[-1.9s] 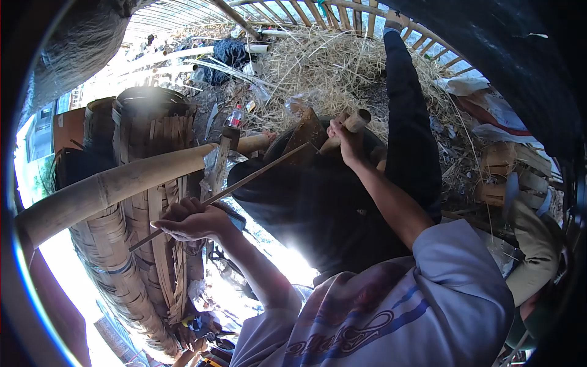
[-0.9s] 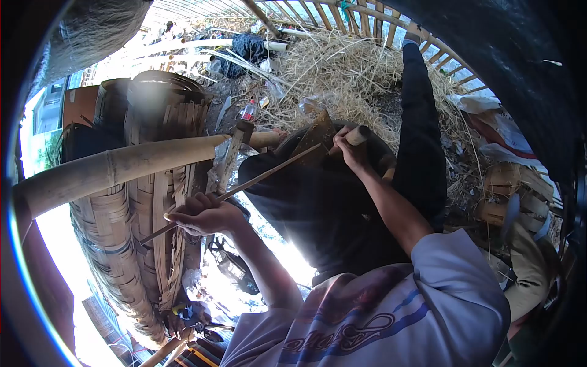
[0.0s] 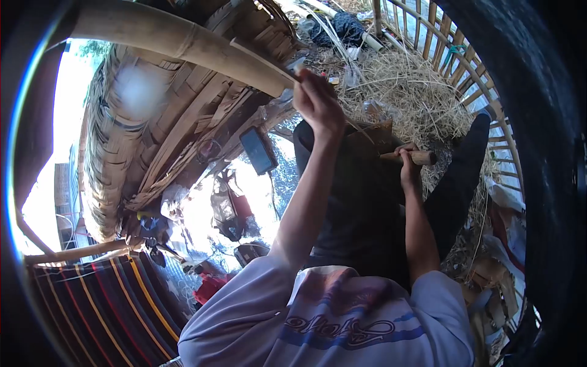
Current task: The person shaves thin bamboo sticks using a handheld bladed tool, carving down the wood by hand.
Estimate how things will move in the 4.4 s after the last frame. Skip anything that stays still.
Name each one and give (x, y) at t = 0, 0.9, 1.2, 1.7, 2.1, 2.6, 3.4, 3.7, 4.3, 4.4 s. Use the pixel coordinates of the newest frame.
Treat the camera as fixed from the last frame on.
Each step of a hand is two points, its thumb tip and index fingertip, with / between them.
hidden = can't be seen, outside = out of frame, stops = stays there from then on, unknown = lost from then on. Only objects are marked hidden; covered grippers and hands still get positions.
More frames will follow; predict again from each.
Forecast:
thin bamboo stick: (314, 89) (283, 119) (287, 108) (293, 111) (293, 116) (298, 121) stops
wooden-handled carving knife: (405, 157) (414, 157) (402, 165) (401, 171) (402, 172) (407, 170) (400, 177) (402, 169) (409, 168) (408, 169)
left hand: (298, 71)/(315, 89) (242, 99)/(263, 110) (243, 85)/(262, 92) (235, 97)/(263, 102) (232, 107)/(263, 110) (241, 113)/(267, 120) (241, 120)/(268, 126) stops
right hand: (402, 151)/(401, 153) (413, 152)/(414, 150) (396, 156)/(400, 154) (396, 164)/(400, 165) (398, 162)/(401, 163) (402, 162)/(404, 162) (389, 166)/(395, 162) (392, 161)/(397, 160) (400, 161)/(404, 159) (400, 161)/(403, 159)

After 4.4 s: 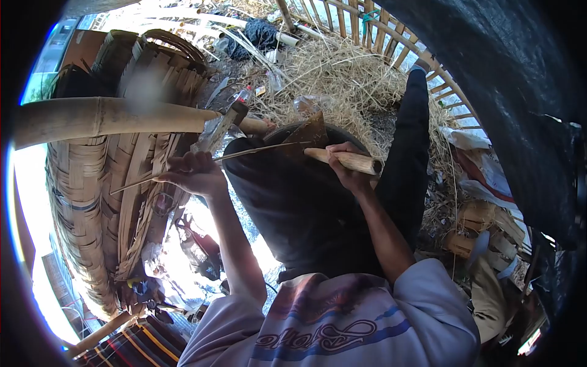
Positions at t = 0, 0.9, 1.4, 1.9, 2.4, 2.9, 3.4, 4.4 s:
left hand: (157, 179)/(185, 171) (156, 176)/(186, 169) (158, 179)/(186, 170) (157, 176)/(186, 168) (156, 178)/(184, 171) (153, 181)/(182, 172) (154, 178)/(182, 171) (161, 164)/(185, 164)

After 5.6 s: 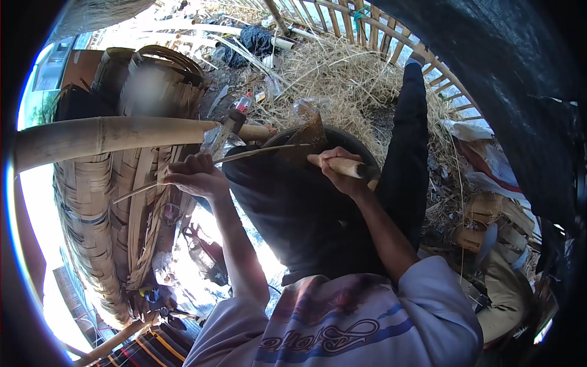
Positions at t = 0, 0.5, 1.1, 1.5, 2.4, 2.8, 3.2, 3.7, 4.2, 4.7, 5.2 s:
wooden-handled carving knife: (336, 165) (338, 165) (333, 172) (336, 169) (334, 167) (325, 176) (335, 169) (334, 169) (330, 173) (333, 166) (335, 164)
left hand: (161, 179)/(186, 173) (159, 182)/(184, 176) (161, 178)/(185, 174) (163, 179)/(188, 174) (162, 183)/(187, 176) (164, 185)/(189, 180) (162, 183)/(186, 176) (160, 174)/(184, 171) (162, 181)/(186, 175) (169, 179)/(197, 169) (177, 177)/(202, 173)
right hand: (321, 163)/(324, 159) (325, 162)/(327, 158) (319, 166)/(322, 162) (320, 162)/(324, 159) (318, 165)/(321, 161) (311, 175)/(315, 170) (319, 163)/(321, 159) (319, 163)/(322, 160) (315, 167)/(320, 164) (319, 161)/(323, 160) (319, 162)/(322, 161)

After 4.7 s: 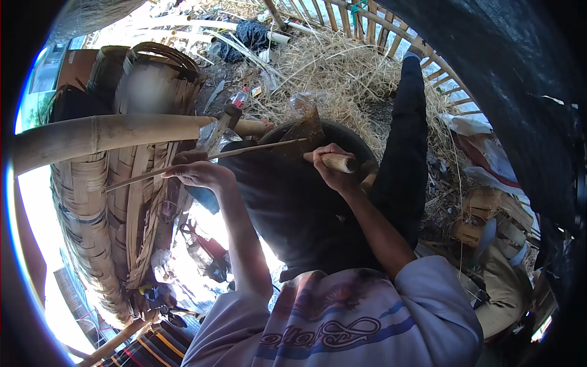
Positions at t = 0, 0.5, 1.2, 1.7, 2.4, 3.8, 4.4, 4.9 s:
left hand: (164, 176)/(192, 165) (172, 175)/(197, 170) (172, 171)/(197, 164) (173, 174)/(197, 168) (173, 172)/(197, 165) (168, 158)/(190, 157) (168, 159)/(190, 159) (171, 162)/(194, 162)

